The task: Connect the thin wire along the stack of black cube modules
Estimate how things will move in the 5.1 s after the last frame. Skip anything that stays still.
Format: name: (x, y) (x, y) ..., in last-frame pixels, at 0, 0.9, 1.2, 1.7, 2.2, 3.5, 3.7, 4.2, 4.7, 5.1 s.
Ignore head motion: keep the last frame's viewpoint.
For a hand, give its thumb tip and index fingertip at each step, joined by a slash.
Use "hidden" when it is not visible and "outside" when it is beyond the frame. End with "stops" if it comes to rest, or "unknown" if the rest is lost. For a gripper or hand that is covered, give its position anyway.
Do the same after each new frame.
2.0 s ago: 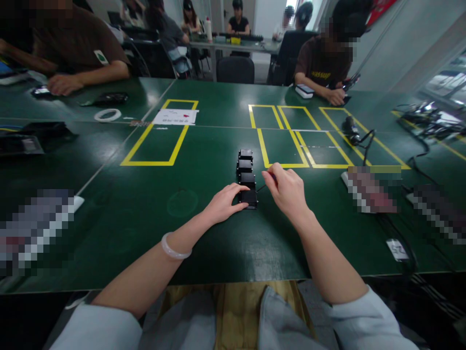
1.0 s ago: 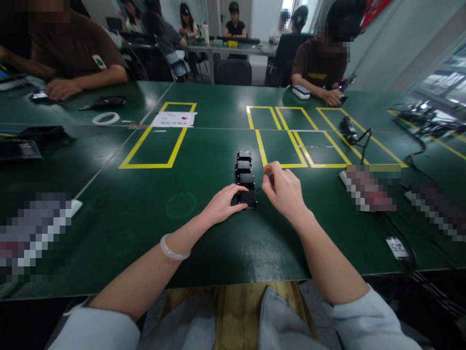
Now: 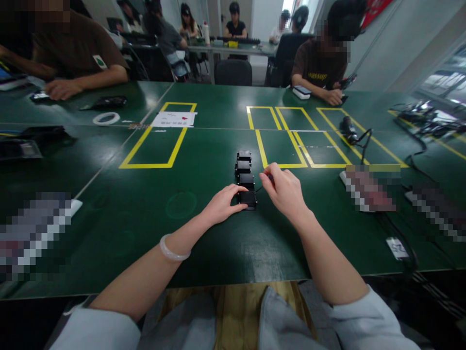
thin black wire: (261, 188) (261, 187) (261, 187) (261, 187) (261, 187) (262, 181) (255, 184) (249, 186) stops
right hand: (263, 176)/(264, 179) (265, 174)/(265, 178) (264, 175)/(265, 177) (264, 175)/(265, 177) (266, 175)/(265, 176) (267, 175)/(267, 173) (261, 176)/(260, 175) (252, 175)/(252, 175) (250, 175)/(250, 174) (245, 173)/(249, 173)

